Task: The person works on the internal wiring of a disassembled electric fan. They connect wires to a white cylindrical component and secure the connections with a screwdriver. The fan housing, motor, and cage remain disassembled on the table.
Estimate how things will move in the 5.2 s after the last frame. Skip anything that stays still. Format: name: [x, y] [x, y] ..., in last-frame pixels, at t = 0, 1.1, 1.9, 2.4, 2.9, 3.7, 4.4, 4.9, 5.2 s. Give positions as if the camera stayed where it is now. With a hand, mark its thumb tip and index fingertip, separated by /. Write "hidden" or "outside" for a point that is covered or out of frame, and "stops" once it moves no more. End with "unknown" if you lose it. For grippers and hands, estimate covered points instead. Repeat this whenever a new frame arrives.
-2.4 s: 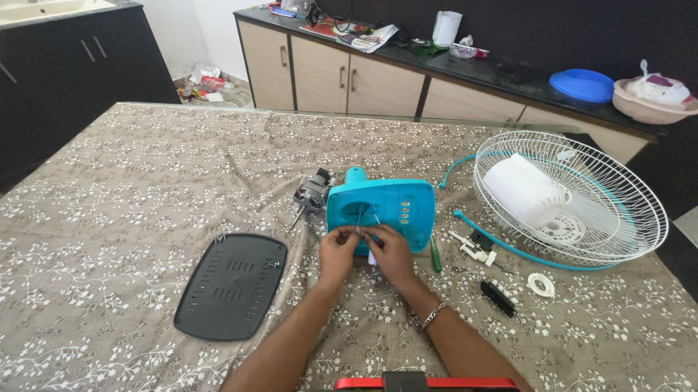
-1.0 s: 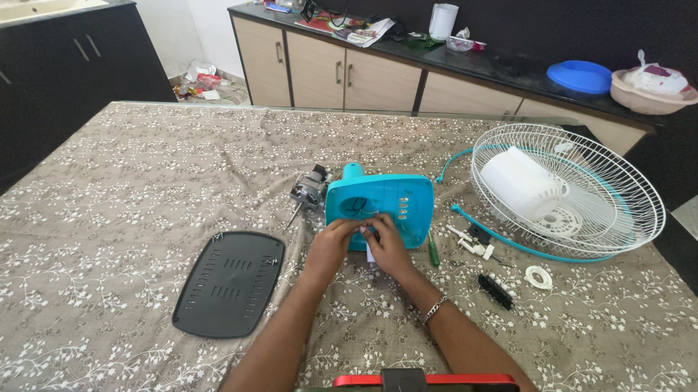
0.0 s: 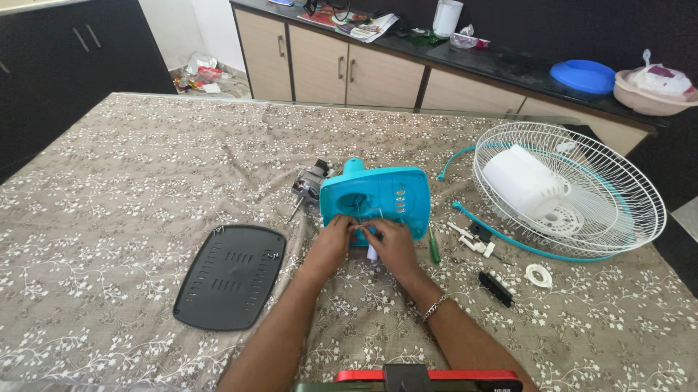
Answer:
right hand: [362, 230]/[364, 225] [365, 227]/[367, 221] [368, 228]/[366, 220] [365, 230]/[369, 224] [364, 232]/[366, 227] [364, 227]/[373, 225] [364, 233]/[373, 232] [359, 235]/[370, 229] [360, 235]/[382, 221]

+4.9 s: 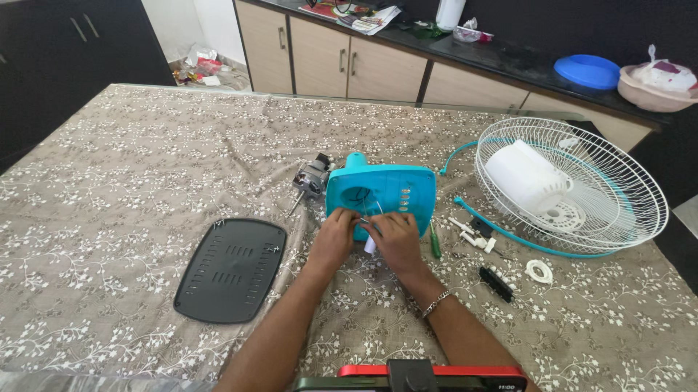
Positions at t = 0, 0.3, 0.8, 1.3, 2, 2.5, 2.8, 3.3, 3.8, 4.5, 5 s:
white cylindrical capacitor with wires: [370, 245] [370, 243] [371, 239] [378, 225] [369, 234] [363, 229] [356, 218] stops
left hand: [356, 219]/[356, 217] [354, 221]/[355, 217] [352, 220]/[352, 216] [369, 231]/[357, 227] [374, 240]/[359, 215] [370, 233]/[359, 215] [369, 222]/[359, 207] [371, 225]/[357, 210] [365, 219]/[353, 209] stops
right hand: [361, 228]/[371, 223] [361, 229]/[384, 215] [364, 237]/[381, 226] [372, 221]/[383, 211] [372, 229]/[378, 224] [375, 225]/[373, 209] [382, 222]/[383, 208] [461, 236]/[465, 232] [460, 248]/[463, 245] [459, 230]/[459, 223] [472, 239]/[473, 236]

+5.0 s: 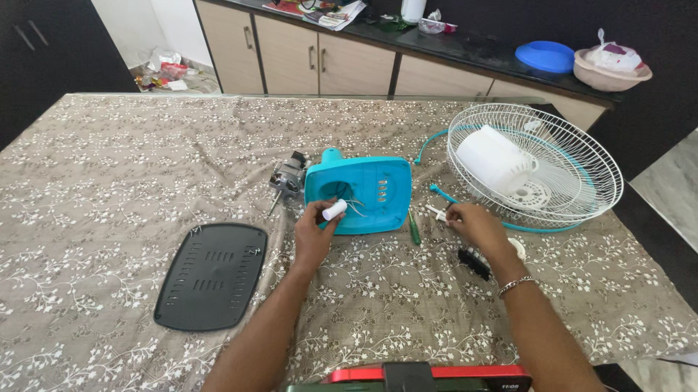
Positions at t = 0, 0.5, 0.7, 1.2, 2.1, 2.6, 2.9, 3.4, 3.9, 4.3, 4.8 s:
white cylindrical capacitor with wires: [335, 210] [335, 205] [335, 207] [335, 207] [341, 226] [341, 226] [342, 227] [342, 228] stops
black switch block: [473, 264] [473, 264] [473, 264] [473, 264] [487, 258] [465, 264] stops
white plastic crank with link arm: hidden hidden hidden [456, 223] [455, 223] [455, 223] [455, 223] [455, 223] [455, 223] [471, 229] [463, 225]
left hand: [341, 215]/[331, 206] [340, 213]/[331, 201] [340, 214]/[331, 203] [341, 214]/[331, 203] [349, 228]/[338, 206] [346, 221]/[335, 209] [342, 220]/[331, 209] [339, 218]/[329, 209] [334, 216]/[325, 209] [314, 208]/[296, 199] [324, 225]/[310, 204]
right hand: [450, 224]/[451, 222] [446, 225]/[450, 226] [445, 248]/[454, 245] [456, 236]/[472, 238] [477, 256]/[478, 250] [492, 228]/[493, 230] [503, 240]/[502, 242] [487, 237]/[486, 233] [463, 238]/[463, 223] [476, 229]/[468, 218] [455, 228]/[456, 218]

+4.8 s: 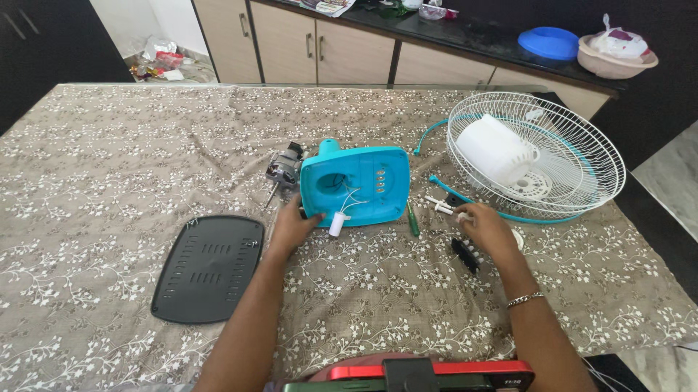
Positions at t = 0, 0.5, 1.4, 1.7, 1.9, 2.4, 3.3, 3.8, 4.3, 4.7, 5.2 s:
white plastic crank with link arm: [462, 218] [456, 218] [444, 217] stops
left hand: [322, 217]/[308, 196] [310, 194]/[299, 191] [296, 190]/[290, 190] [290, 188]/[287, 190] [290, 189]/[286, 194] [337, 210]/[324, 217] [243, 250]/[241, 241] [287, 219]/[286, 212] [354, 198]/[353, 183] [351, 204]/[342, 187] [345, 224]/[334, 204]
right hand: [455, 220]/[456, 210] [428, 228]/[429, 217] [406, 252]/[414, 222] [410, 234]/[419, 216] [403, 226]/[406, 216] [340, 236]/[344, 229] [328, 239]/[331, 235] [334, 211]/[325, 209] [361, 194]/[354, 190] [365, 209]/[364, 209] [363, 215]/[367, 216]

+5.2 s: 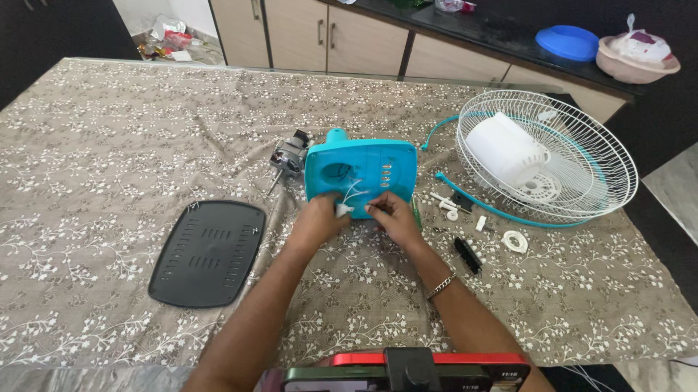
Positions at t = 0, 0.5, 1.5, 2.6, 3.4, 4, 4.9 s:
white cylindrical capacitor with wires: [342, 210] [357, 204] [362, 181] [358, 178] [354, 177] stops
left hand: [350, 216]/[340, 195] [356, 196]/[345, 185] [358, 180]/[350, 170] [354, 183]/[352, 175] [350, 181]/[351, 172] stops
right hand: [368, 208]/[372, 209] [376, 202]/[379, 201] [376, 195]/[371, 192] [363, 179]/[361, 176] [356, 174]/[354, 172] stops

